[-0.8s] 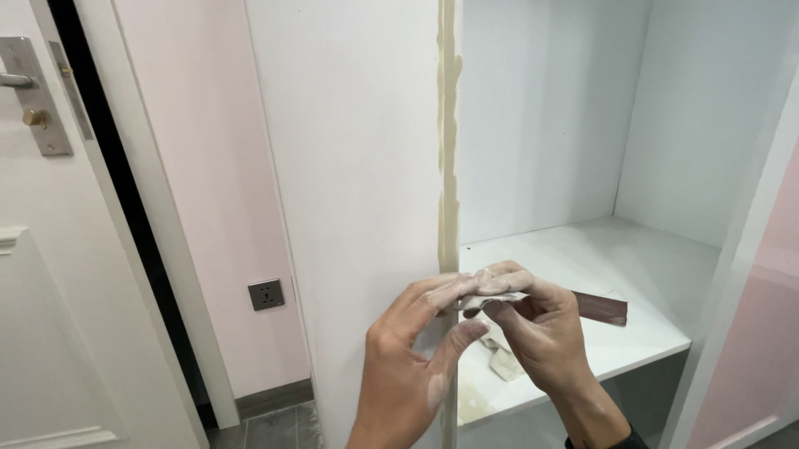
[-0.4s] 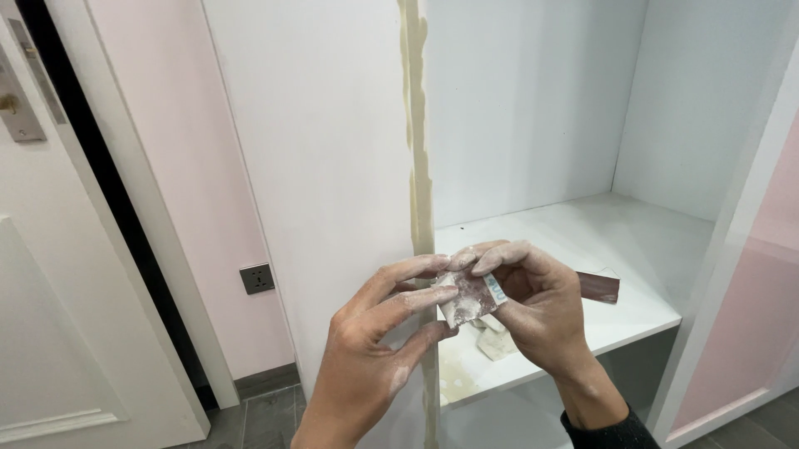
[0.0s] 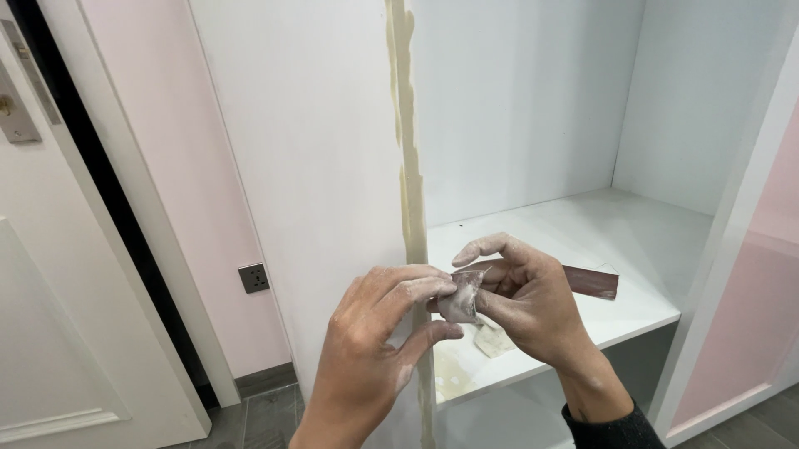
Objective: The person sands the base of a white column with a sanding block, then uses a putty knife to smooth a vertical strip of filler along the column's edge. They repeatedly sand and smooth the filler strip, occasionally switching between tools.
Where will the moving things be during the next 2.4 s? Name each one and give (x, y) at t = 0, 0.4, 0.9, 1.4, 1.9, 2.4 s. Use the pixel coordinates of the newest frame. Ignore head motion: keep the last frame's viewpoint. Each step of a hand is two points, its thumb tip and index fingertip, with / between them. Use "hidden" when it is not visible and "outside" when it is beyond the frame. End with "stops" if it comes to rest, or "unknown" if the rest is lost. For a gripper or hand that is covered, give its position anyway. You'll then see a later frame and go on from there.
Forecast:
small folded piece of sandpaper: (461, 297) (447, 296) (444, 277) (423, 275) (432, 264) (406, 83)
left hand: (462, 324)/(449, 296) (468, 328)/(454, 278) (439, 289)/(435, 272) (431, 281)/(424, 287) (413, 273)/(421, 270) (396, 264)/(361, 223)
right hand: (460, 287)/(458, 267) (462, 289)/(438, 248) (441, 303)/(434, 254) (433, 273)/(432, 282) (425, 270)/(430, 268) (395, 79)/(416, 82)

